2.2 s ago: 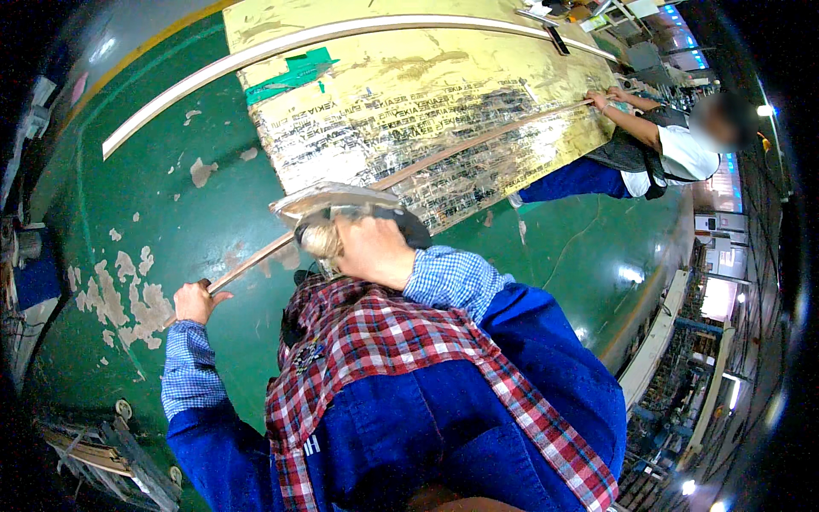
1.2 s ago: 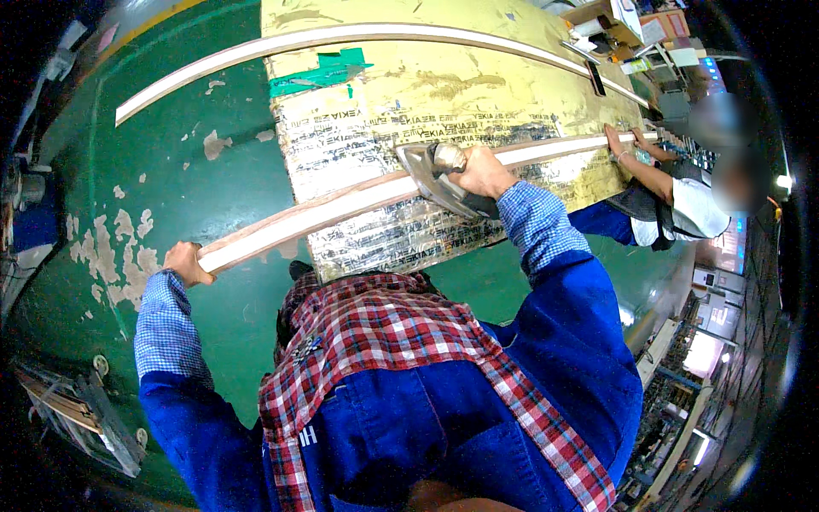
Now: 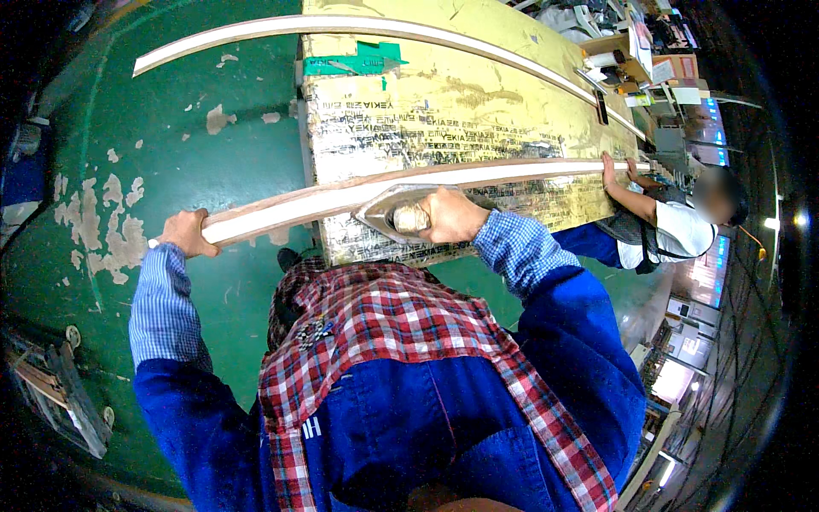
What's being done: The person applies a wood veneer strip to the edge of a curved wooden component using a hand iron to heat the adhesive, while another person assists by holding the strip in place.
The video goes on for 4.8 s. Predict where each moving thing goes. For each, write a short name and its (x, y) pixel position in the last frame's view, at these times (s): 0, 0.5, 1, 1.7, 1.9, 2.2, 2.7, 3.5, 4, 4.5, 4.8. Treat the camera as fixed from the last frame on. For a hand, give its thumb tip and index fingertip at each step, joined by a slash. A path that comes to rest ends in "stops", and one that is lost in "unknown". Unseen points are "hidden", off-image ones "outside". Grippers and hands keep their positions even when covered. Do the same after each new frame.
metal hand iron: (409, 214) (455, 182) (391, 187) (342, 201) (333, 219) (359, 235) (426, 209) (257, 237) (403, 230) (237, 268) (175, 275)
long veneered wooden strip: (409, 180) (401, 186) (353, 196) (372, 193) (387, 182) (394, 182) (374, 201) (372, 206) (360, 208) (339, 219) (343, 216)
left hand: (213, 254)/(203, 222) (171, 258)/(173, 258) (182, 256)/(181, 261) (180, 252)/(181, 253) (180, 250)/(181, 249) (165, 253)/(163, 246) (187, 261)/(182, 258) (188, 263)/(184, 259) (188, 266)/(183, 260) (201, 261)/(199, 254) (197, 257)/(197, 251)
right hand: (425, 233)/(424, 219) (457, 167)/(466, 175) (392, 168)/(403, 167) (360, 213)/(365, 201) (350, 235)/(354, 220) (376, 246)/(375, 230) (430, 199)/(443, 196) (266, 268)/(278, 247) (406, 215)/(414, 221) (235, 271)/(252, 259) (175, 302)/(191, 285)

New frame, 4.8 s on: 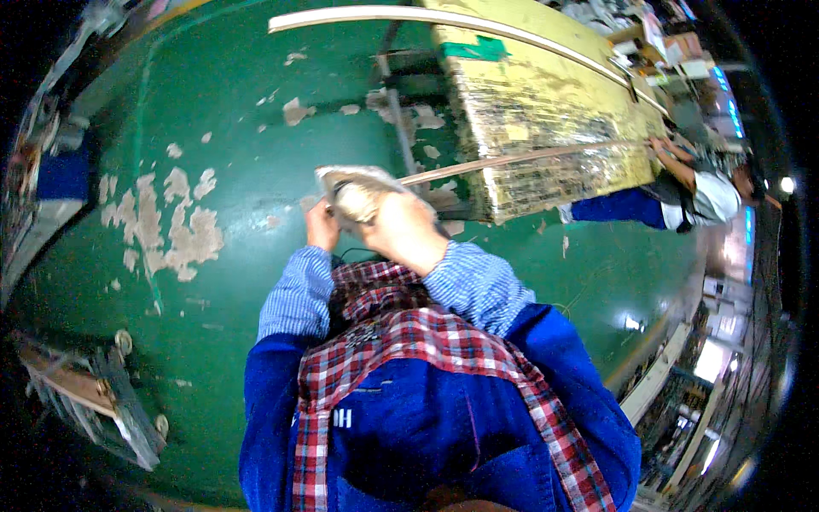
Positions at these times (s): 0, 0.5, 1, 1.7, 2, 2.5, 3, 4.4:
metal hand iron: (362, 198) (514, 175) (516, 147) (466, 148) (450, 159) (485, 165) (453, 146) (438, 174)
long veneered wooden strip: (493, 161) (565, 146) (587, 127) (525, 112) (521, 110) (522, 117) (492, 129) (487, 141)
left hand: (339, 209)/(339, 203) (342, 211)/(339, 205) (339, 203)/(334, 201) (341, 197)/(335, 203) (344, 196)/(339, 202) (337, 197)/(333, 194) (333, 200)/(333, 192) (311, 224)/(318, 215)
right hand: (363, 224)/(378, 210) (523, 160)/(527, 162) (526, 135)/(530, 132) (475, 140)/(476, 134) (468, 165)/(468, 156) (495, 171)/(492, 161) (451, 127)/(469, 135) (451, 174)/(447, 159)

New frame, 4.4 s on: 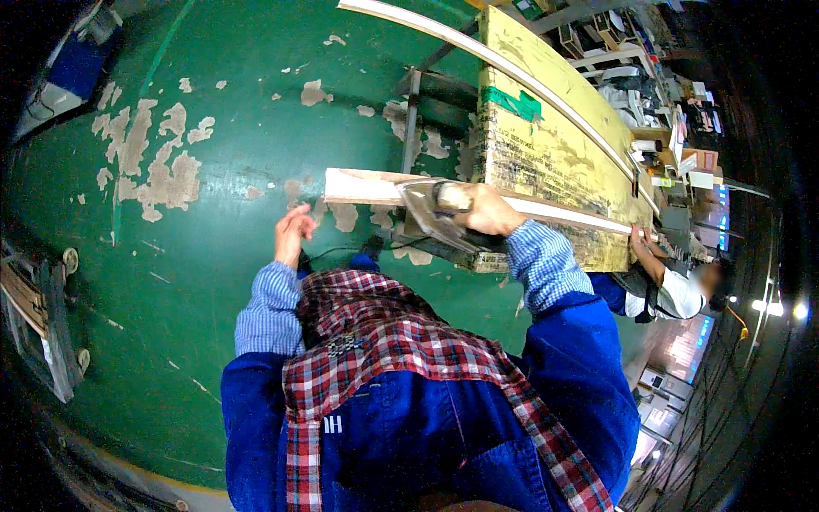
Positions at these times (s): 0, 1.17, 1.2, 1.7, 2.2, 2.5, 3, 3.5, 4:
metal hand iron: (442, 211) (410, 209) (423, 209) (515, 226) (409, 212) (459, 195) (552, 235) (563, 246) (551, 266)
long veneered wooden strip: (518, 205) (518, 205) (518, 205) (518, 205) (518, 205) (589, 235) (574, 216) (583, 220) (594, 224)
left hand: (299, 215)/(307, 208) (277, 252)/(280, 243) (278, 250)/(281, 241) (285, 249)/(287, 240) (302, 249)/(305, 240) (385, 202)/(383, 166) (398, 206)/(403, 169) (449, 227)/(458, 211) (461, 224)/(466, 210)
right hand: (454, 216)/(454, 200) (418, 200)/(433, 197) (429, 197)/(444, 196) (527, 208)/(529, 217) (411, 209)/(411, 200) (466, 187)/(474, 187) (560, 223)/(560, 235) (572, 244)/(572, 246) (559, 267)/(558, 267)

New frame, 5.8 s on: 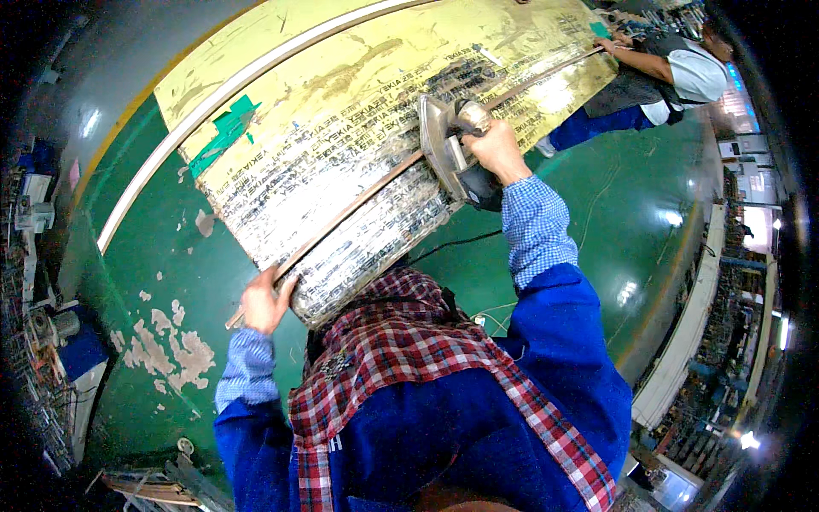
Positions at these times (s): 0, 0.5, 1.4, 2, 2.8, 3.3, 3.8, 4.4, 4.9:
metal hand iron: (458, 151) (415, 159) (507, 86) (551, 71) (553, 74) (537, 71) (568, 55) (561, 50) (549, 60)
long veneered wooden strip: (412, 159) (461, 123) (522, 81) (531, 72) (523, 75) (517, 77) (548, 63) (545, 59) (534, 61)
left hand: (291, 281)/(273, 269) (342, 221)/(329, 215) (461, 133)/(442, 131) (459, 123)/(444, 126) (379, 182)/(362, 187) (443, 141)/(423, 133) (454, 135)/(446, 122) (459, 132)/(444, 116) (465, 128)/(445, 112)
right hand: (465, 137)/(471, 134) (417, 174)/(427, 163) (511, 96)/(519, 91) (557, 69)/(558, 69) (560, 64)/(562, 64) (540, 75)/(539, 73) (572, 50)/(574, 50) (563, 45)/(565, 45) (556, 59)/(555, 55)

